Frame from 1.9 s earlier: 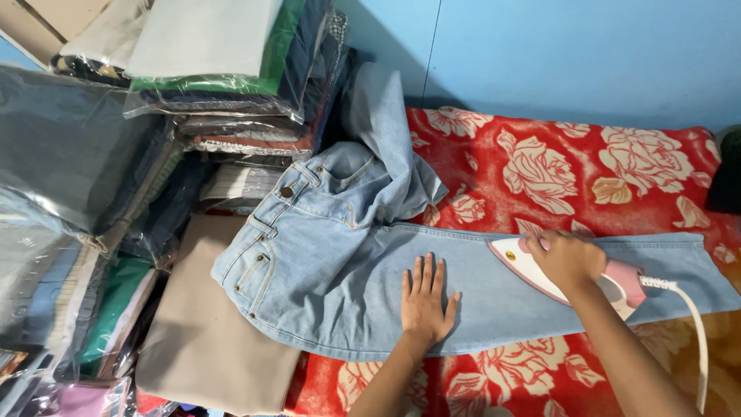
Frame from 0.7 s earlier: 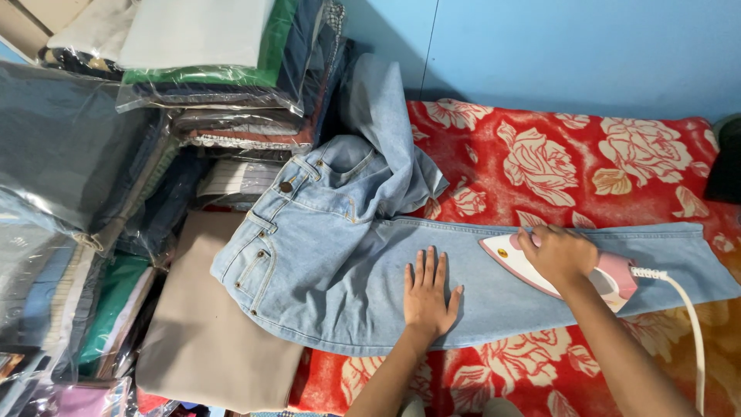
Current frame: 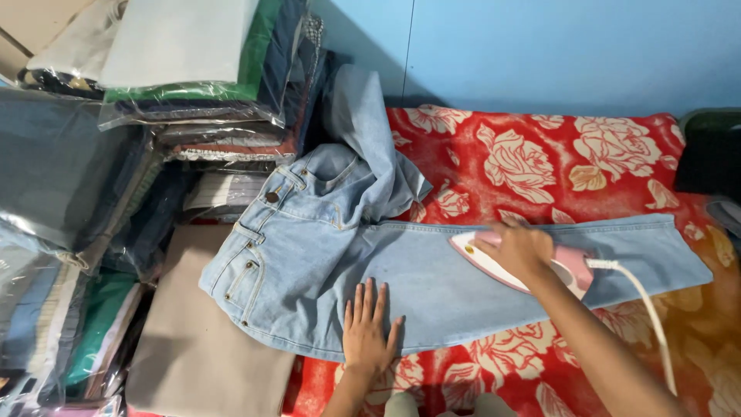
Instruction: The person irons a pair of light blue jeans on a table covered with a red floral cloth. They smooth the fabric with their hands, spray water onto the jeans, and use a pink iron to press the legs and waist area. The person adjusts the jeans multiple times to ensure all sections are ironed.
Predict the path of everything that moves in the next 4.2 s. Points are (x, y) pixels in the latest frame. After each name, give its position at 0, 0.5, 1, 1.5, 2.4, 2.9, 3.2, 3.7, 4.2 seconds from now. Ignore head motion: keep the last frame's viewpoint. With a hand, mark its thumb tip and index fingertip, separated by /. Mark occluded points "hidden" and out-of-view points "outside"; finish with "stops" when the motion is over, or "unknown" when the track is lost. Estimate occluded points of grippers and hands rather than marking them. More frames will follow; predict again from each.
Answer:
pink and white iron: (524, 263) (458, 256) (445, 268) (429, 271) (429, 275) (433, 268) (440, 280) (465, 296) (532, 288)
left hand: (400, 320)/(383, 285) (393, 316)/(370, 286) (390, 315)/(365, 288) (387, 314)/(362, 287) (389, 315)/(369, 286) (384, 315)/(359, 288) (381, 316)/(357, 289) (385, 314)/(367, 286) (390, 314)/(372, 286)
right hand: (472, 250)/(488, 233) (407, 256)/(427, 238) (396, 273)/(408, 256) (378, 269)/(393, 254) (374, 277)/(391, 263) (380, 260)/(402, 249) (388, 285)/(406, 268) (415, 309)/(426, 291) (485, 282)/(496, 268)

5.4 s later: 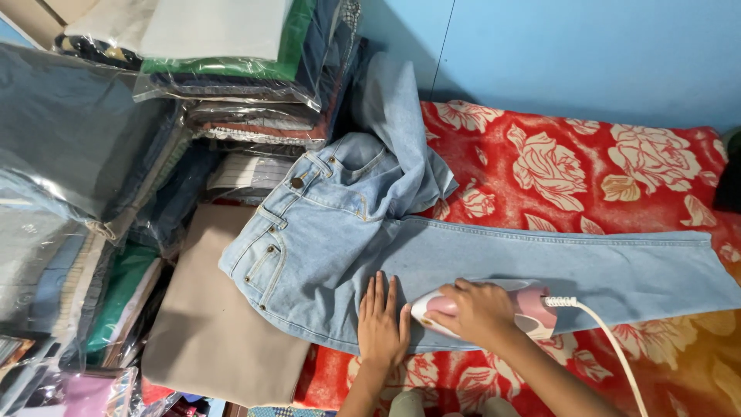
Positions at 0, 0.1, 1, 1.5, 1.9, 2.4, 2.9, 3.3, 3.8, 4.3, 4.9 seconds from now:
pink and white iron: (486, 312) (486, 313) (651, 324) (644, 315) (633, 288) (612, 287) (608, 297) (606, 293) (598, 291) (583, 293) (523, 289)
left hand: (408, 306)/(393, 277) (408, 308)/(393, 278) (498, 313)/(473, 278) (509, 319)/(479, 282) (514, 319)/(483, 282) (517, 322)/(485, 282) (514, 319)/(475, 281) (513, 318)/(473, 280) (504, 317)/(465, 283) (430, 324)/(395, 298) (429, 321)/(395, 297)
right hand: (427, 314)/(444, 297) (424, 317)/(442, 299) (595, 290)/(605, 286) (588, 305)/(600, 288) (575, 283)/(585, 263) (548, 272)/(576, 260) (549, 289)/(569, 272) (551, 287)/(568, 269) (541, 283)/(555, 267) (522, 279)/(539, 268) (463, 279)/(485, 264)

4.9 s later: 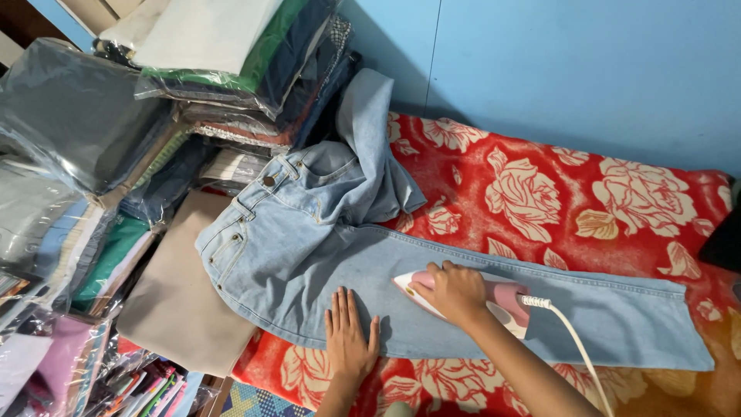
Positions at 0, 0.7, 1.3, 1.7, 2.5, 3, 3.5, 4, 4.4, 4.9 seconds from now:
pink and white iron: (464, 300) (593, 357) outside outside outside (597, 366) (533, 283) (510, 277) (518, 278) (558, 298)
left hand: (377, 319)/(349, 291) (375, 320)/(349, 293) (391, 352)/(395, 321) (365, 328)/(367, 329) (401, 330)/(390, 307) (451, 293)/(444, 264) (442, 270)/(432, 242) (434, 265)/(432, 241) (440, 266)/(436, 242) (457, 276)/(444, 248)
right hand: (412, 284)/(436, 273) (538, 324)/(557, 318) (582, 405)/(591, 395) (492, 260)/(489, 246) (530, 349)/(549, 358) (572, 344)/(578, 323) (495, 266)/(507, 253) (471, 249)/(489, 242) (482, 253)/(497, 243) (519, 271)/(536, 262)

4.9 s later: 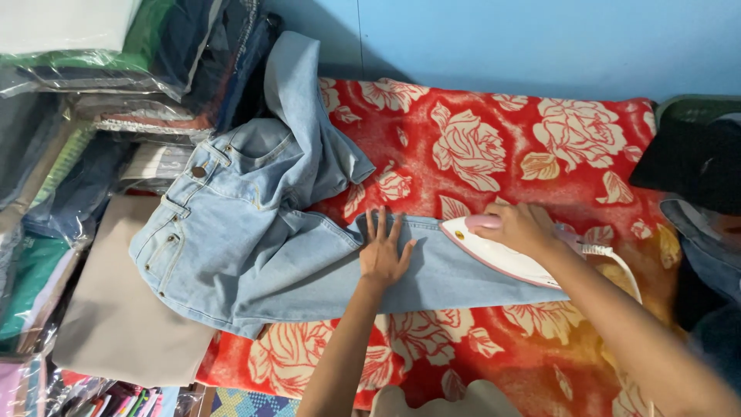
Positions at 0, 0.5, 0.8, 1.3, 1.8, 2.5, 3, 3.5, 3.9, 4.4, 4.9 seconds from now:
pink and white iron: (512, 248) (493, 246) (496, 255) (509, 281) (486, 266) (495, 299) (488, 285) (570, 297) (549, 288) (510, 285) (465, 279)
left hand: (415, 242)/(399, 215) (412, 240)/(399, 215) (409, 256)/(395, 226) (402, 286)/(385, 255) (398, 285)/(380, 257) (397, 287)/(380, 258) (398, 284)/(382, 256) (398, 283)/(380, 255) (397, 284)/(378, 256) (394, 284)/(374, 255) (362, 290)/(346, 262)
right hand: (474, 227)/(489, 216) (454, 235)/(467, 222) (460, 256)/(469, 238) (469, 283)/(474, 262) (441, 250)/(446, 235) (459, 301)/(451, 278) (445, 276)/(445, 254) (522, 286)/(520, 264) (499, 270)/(503, 252) (466, 259)/(471, 244) (423, 267)/(421, 251)

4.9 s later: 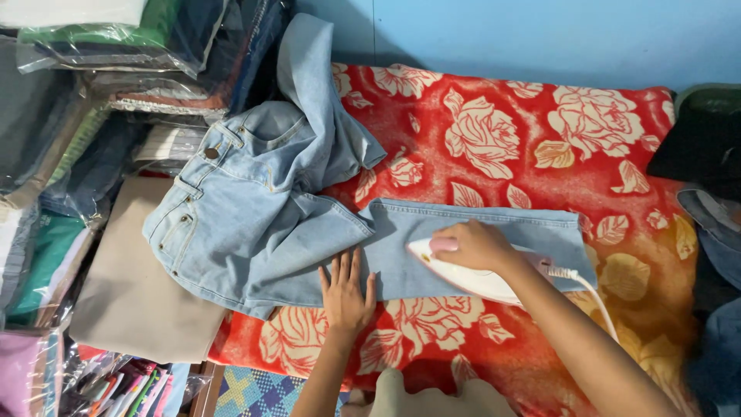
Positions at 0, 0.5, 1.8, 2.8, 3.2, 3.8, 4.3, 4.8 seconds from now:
pink and white iron: (478, 266) (451, 271) (545, 264) (473, 272) (548, 293) (423, 270) (534, 275) (432, 250)
left hand: (373, 276)/(358, 248) (366, 276)/(351, 249) (371, 280)/(353, 258) (370, 275)/(351, 250) (373, 274)/(351, 250) (355, 278)/(337, 251) (367, 273)/(342, 252) (357, 276)/(340, 252)
right hand: (435, 253)/(433, 238) (406, 278)/(399, 259) (502, 259)/(498, 235) (430, 249)/(434, 237) (515, 253)/(522, 243) (376, 283)/(372, 265) (487, 264)/(486, 242) (383, 254)/(380, 233)

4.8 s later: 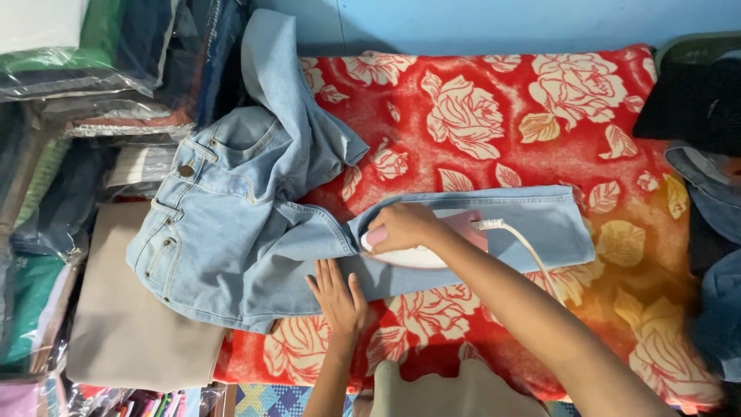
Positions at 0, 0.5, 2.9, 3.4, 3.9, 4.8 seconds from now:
pink and white iron: (425, 241) (519, 251) (552, 326) stops
light blue jeans: (309, 235) (309, 235) (377, 226) (379, 225) (429, 227) (417, 200)
left hand: (352, 278)/(332, 256) (355, 275)/(331, 255) (444, 270)/(425, 247) (249, 288)/(234, 307) (300, 336)/(269, 396) (285, 199)/(255, 215)
right hand: (374, 253)/(369, 232) (474, 242)/(470, 220) (666, 193)/(683, 196) (650, 132)/(655, 137) (670, 94)/(684, 76) (378, 56)/(391, 41)

